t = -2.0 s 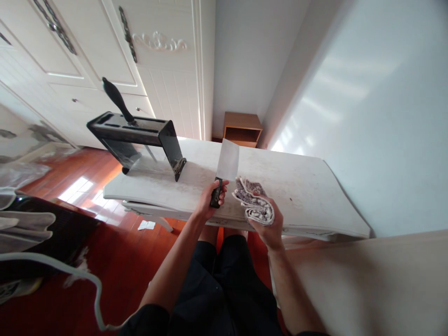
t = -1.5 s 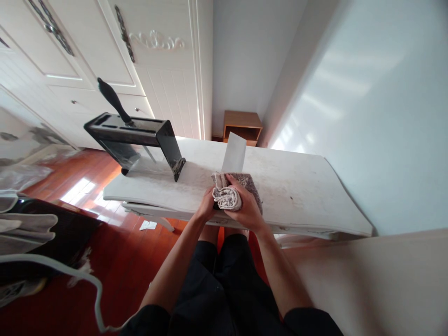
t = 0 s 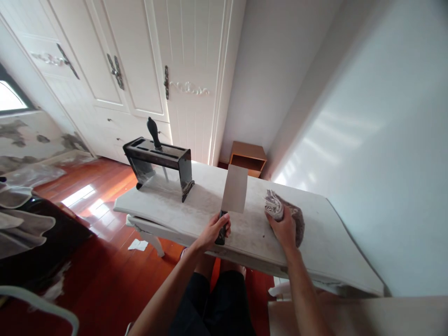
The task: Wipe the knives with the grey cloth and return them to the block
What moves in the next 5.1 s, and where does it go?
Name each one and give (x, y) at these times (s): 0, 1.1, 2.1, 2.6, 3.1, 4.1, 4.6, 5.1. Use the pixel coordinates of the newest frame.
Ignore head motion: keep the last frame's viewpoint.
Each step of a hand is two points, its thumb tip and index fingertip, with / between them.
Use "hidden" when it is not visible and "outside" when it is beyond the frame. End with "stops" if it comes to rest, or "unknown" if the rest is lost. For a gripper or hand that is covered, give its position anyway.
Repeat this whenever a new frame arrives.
cleaver with black handle: (232, 198) (129, 145) (117, 117) (125, 122) (135, 126) (144, 130) (153, 129) hidden
grey cloth: (284, 213) (278, 212) (277, 212) (273, 208) (258, 209) (211, 204) stops
left hand: (229, 214)/(227, 223) (83, 189)/(77, 171) (22, 70)/(12, 73) (108, 73)/(99, 80) (148, 75)/(140, 83) (152, 95)/(154, 101) (166, 93)/(161, 97) unknown
right hand: (266, 211)/(276, 203) (261, 218)/(266, 206) (261, 218)/(265, 207) (262, 219)/(266, 207) (250, 218)/(250, 206) (201, 215)/(196, 200) stops

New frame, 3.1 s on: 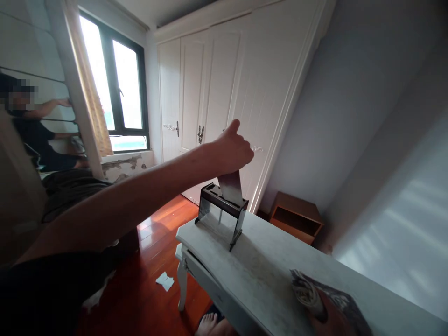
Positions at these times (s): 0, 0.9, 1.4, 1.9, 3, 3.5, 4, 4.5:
cleaver with black handle: (230, 183) (230, 184) (234, 183) hidden (237, 211) (236, 187) (238, 196) (238, 196)
grey cloth: (326, 299) (262, 264) stops
left hand: (250, 157)/(243, 160) (244, 164)/(245, 168) (251, 162)/(248, 165) unknown
right hand: (313, 308)/(311, 289) (248, 273)/(245, 252) (249, 275)/(244, 254) (248, 278)/(244, 255) stops

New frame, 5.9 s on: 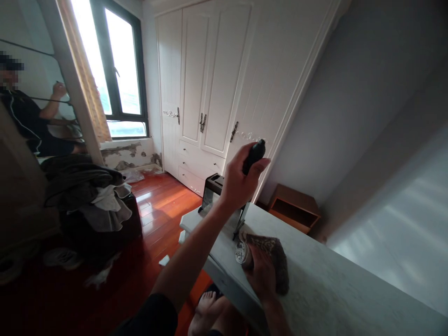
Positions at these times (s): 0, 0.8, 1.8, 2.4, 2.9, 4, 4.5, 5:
grey cloth: (265, 254) (292, 272) (384, 333) (345, 309) (331, 296) (330, 284) (334, 287) (343, 291)
honing steel with black handle: (251, 162) (279, 229) (309, 260) (345, 291) (343, 289) (336, 277) (338, 282) (330, 283)
left hand: (269, 158)/(264, 148) (283, 226)/(278, 215) (272, 229)/(272, 241) (293, 253)/(296, 261) (315, 275)/(314, 279) (311, 272)/(306, 289) (308, 280)/(303, 277) (300, 267)/(292, 282)
right hand: (250, 264)/(247, 243) (267, 269)/(270, 252) outside (373, 315)/(349, 292) (344, 292)/(335, 283) (335, 277)/(337, 267) (347, 280)/(343, 274) (365, 292)/(359, 284)

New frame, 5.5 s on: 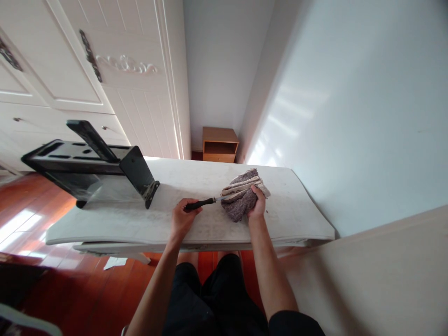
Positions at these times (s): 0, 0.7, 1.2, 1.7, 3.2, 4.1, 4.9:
grey cloth: (242, 194) (246, 196) (226, 199) (219, 202) (222, 208) (217, 208) (219, 213)
honing steel with black handle: (218, 199) (214, 200) (222, 199) (219, 199) (227, 203) (224, 196) (225, 201)
left hand: (201, 208)/(197, 201) (191, 199)/(190, 208) (203, 214)/(199, 209) (204, 217)/(202, 212) (199, 217)/(195, 214) (203, 207)/(200, 218) (201, 214)/(202, 224)
right hand: (253, 187)/(252, 184) (255, 189)/(257, 184) (229, 193)/(233, 188) (216, 199)/(222, 192) (222, 211)/(227, 197) (212, 211)/(216, 197) (216, 215)/(217, 205)

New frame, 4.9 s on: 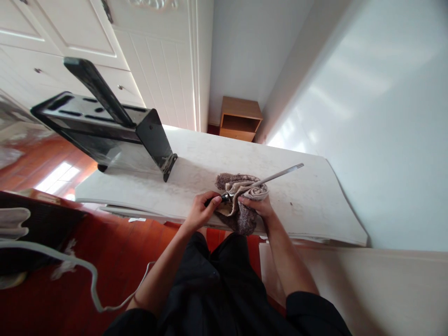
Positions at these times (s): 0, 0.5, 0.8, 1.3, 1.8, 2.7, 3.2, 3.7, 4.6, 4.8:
grey cloth: (240, 199) (239, 199) (240, 199) (242, 199) (241, 199) (241, 200) (242, 198) (275, 187) (239, 202) (256, 201)
honing steel with black handle: (249, 187) (249, 185) (249, 185) (250, 184) (249, 183) (250, 184) (248, 185) (234, 177) (228, 164) (232, 166)
left hand: (221, 197)/(220, 206) (225, 206)/(216, 197) (224, 201)/(218, 198) (224, 197)/(223, 207) (224, 192)/(220, 199) (222, 192)/(220, 207) (226, 200)/(223, 201) (215, 189)/(220, 197) (226, 190)/(230, 192) (231, 190)/(235, 196)
right hand: (237, 200)/(238, 189) (236, 199)/(237, 187) (237, 197)/(238, 185) (238, 196)/(239, 188) (238, 195)/(239, 186) (239, 197)/(240, 185) (240, 194)/(241, 185) (276, 186)/(291, 181) (233, 219)/(237, 200) (245, 207)/(259, 192)

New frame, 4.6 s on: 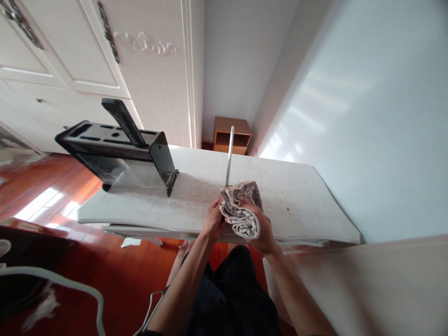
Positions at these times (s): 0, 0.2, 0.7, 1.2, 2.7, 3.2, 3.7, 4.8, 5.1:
grey cloth: (242, 209) (257, 207) (254, 206) (259, 207) (263, 212) (265, 208) (265, 203) hidden hidden
honing steel with black handle: (228, 175) (232, 176) (238, 176) (252, 177) (254, 181) (249, 185) (244, 188) (240, 205) (242, 207)
left hand: (229, 198)/(232, 201) (233, 198)/(237, 204) (240, 196)/(239, 209) (248, 202)/(249, 197) (256, 212)/(254, 207) (253, 215)/(255, 204) (247, 217)/(251, 206) (225, 223)/(226, 224) (226, 222)/(221, 226)
right hand: (237, 226)/(239, 206) (247, 213)/(258, 199) (258, 211)/(250, 198) (251, 212)/(253, 203) (252, 219)/(268, 205) (257, 210)/(265, 202) (265, 200)/(268, 195) unknown

